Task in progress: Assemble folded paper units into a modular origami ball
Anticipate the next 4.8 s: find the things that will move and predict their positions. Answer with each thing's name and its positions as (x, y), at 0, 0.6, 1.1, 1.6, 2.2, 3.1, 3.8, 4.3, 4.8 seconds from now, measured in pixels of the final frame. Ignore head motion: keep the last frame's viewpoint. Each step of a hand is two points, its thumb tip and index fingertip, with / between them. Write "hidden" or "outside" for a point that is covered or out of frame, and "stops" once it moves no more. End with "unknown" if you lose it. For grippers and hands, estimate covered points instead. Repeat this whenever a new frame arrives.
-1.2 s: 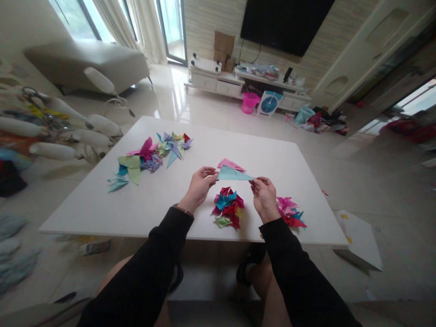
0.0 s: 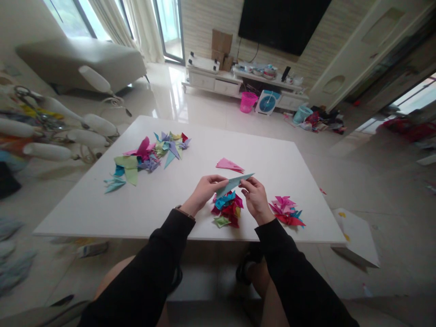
light blue folded paper triangle: (232, 183) (227, 193) (225, 199) (226, 196) (233, 177) (229, 164) stops
purple origami piece: (152, 163) (152, 163) (152, 163) (152, 163) (152, 163) (152, 163) (152, 163) (152, 163) (223, 179)
left hand: (230, 182)/(228, 183) (231, 185)/(230, 183) (225, 179)/(225, 182) (232, 195)/(230, 194) (205, 171)/(204, 168) (197, 169)/(198, 167) (190, 162)/(196, 170) (182, 164)/(185, 164) (180, 164)/(180, 165)
right hand: (241, 180)/(243, 181) (234, 184)/(236, 185) (230, 187)/(233, 189) (239, 180)/(241, 181) (251, 177)/(255, 177) (242, 171)/(245, 169) (200, 174)/(200, 169) (149, 183)/(144, 171) unknown

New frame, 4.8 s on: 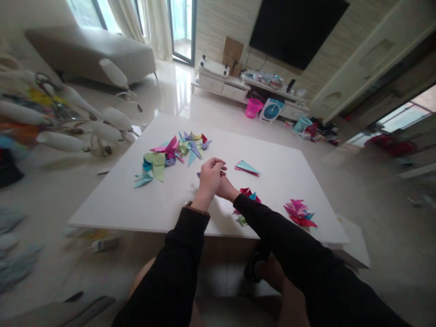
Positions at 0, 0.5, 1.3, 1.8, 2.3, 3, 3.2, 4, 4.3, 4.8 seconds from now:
purple origami piece: (249, 181) (341, 206) (322, 221) stops
light blue origami crane: (143, 180) (143, 180) (143, 180) (143, 180) (143, 180) (143, 180) (143, 180) (185, 167) (198, 163) (257, 186)
left hand: (224, 164)/(224, 165) (239, 176)/(240, 175) (241, 178)/(242, 178) (242, 179)/(242, 179) (241, 179)/(242, 179) (233, 178)/(233, 182) (213, 177)/(208, 172) unknown

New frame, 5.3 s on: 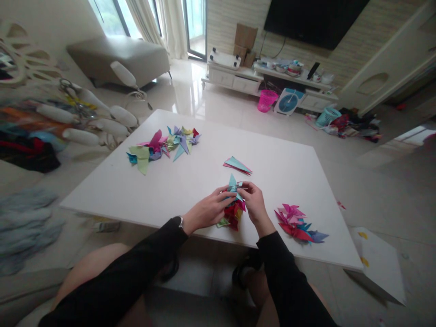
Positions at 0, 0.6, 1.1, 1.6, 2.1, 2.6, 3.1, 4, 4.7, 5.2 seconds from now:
light blue origami crane: (234, 187) (233, 192) (229, 189) (227, 193) (230, 191) (305, 199) (319, 218) (307, 217) (307, 219) (309, 221)
left hand: (222, 209)/(240, 201) (220, 192)/(222, 190) (228, 191)/(226, 190) (227, 195)/(225, 191) (227, 194)/(223, 188) (222, 193)/(219, 185) (222, 192)/(219, 186) (218, 190)/(220, 191) (221, 194)/(223, 193) (219, 192)/(221, 180)
right hand: (237, 189)/(239, 185) (237, 193)/(240, 191) (231, 191)/(234, 188) (229, 194)/(232, 191) (233, 192)/(234, 192) (304, 203)/(304, 205) (322, 222)/(320, 222) (308, 210)/(307, 210) (309, 210)/(308, 216) (250, 201)/(256, 183)

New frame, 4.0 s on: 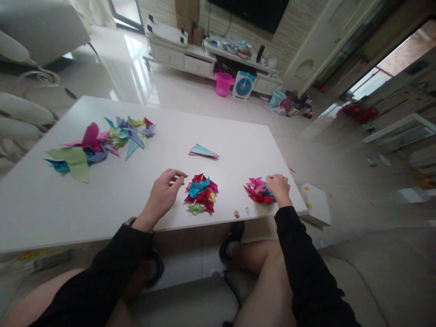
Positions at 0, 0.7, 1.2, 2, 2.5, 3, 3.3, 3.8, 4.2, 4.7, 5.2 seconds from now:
lavender origami crane: (150, 131) (150, 131) (150, 131) (150, 131) (150, 131) (150, 131) (150, 131) (150, 131) (150, 131) (147, 132) (163, 145)
left hand: (184, 177)/(187, 178) (188, 181)/(190, 180) (186, 180)/(187, 168) (201, 171)/(211, 162) (217, 187)/(217, 166) (186, 167)/(206, 165) (173, 168)/(194, 160) (130, 160)/(157, 150) (121, 161)/(132, 157) (118, 162)/(125, 163) (145, 166)/(141, 165)
right hand: (268, 178)/(267, 179) (268, 178)/(269, 183) (219, 181)/(221, 164) (202, 175)/(200, 157) (236, 157)/(219, 145) (196, 182)/(190, 164) (181, 172)/(181, 156) (135, 149)/(136, 136) (129, 147)/(134, 139) (129, 142)/(137, 134) (162, 140)/(164, 143)

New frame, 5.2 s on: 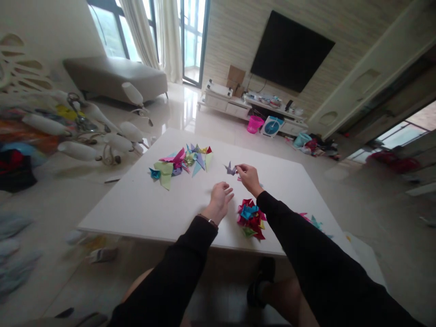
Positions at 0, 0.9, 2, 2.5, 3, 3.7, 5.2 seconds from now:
lavender origami crane: (231, 170) (297, 198) (313, 223) stops
left hand: (227, 185)/(226, 184) (250, 190)/(250, 190) (259, 192)/(260, 194) (266, 189)/(273, 205) unknown
right hand: (237, 167)/(233, 169) (306, 200)/(304, 200) (283, 208)/(287, 191) (248, 220)/(248, 198) (245, 224)/(246, 198) (251, 222)/(249, 197) (259, 181)/(260, 181)

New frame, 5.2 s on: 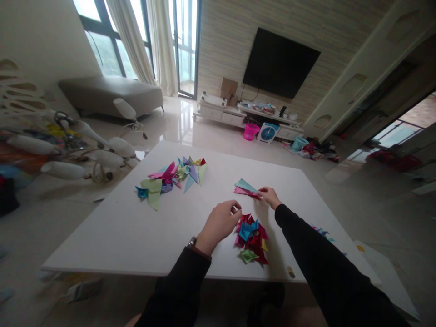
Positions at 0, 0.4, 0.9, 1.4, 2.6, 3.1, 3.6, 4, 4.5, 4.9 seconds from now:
light green folded paper triangle: (201, 172) (201, 172) (201, 172) (201, 172) (205, 174) (251, 178) (246, 182) (242, 186) stops
left hand: (239, 212)/(242, 213) (240, 213)/(243, 213) (243, 214)/(245, 215) (245, 217)/(248, 217) (237, 201)/(241, 200) (240, 201)/(244, 201) (249, 217)/(252, 217) (251, 219)/(252, 220) (248, 220)/(250, 221) (249, 217)/(253, 218)
right hand: (258, 192)/(258, 192) (258, 189)/(259, 189) (258, 192)/(258, 192) (259, 190)/(257, 188) (214, 180)/(210, 178) (257, 180)/(262, 181) unknown

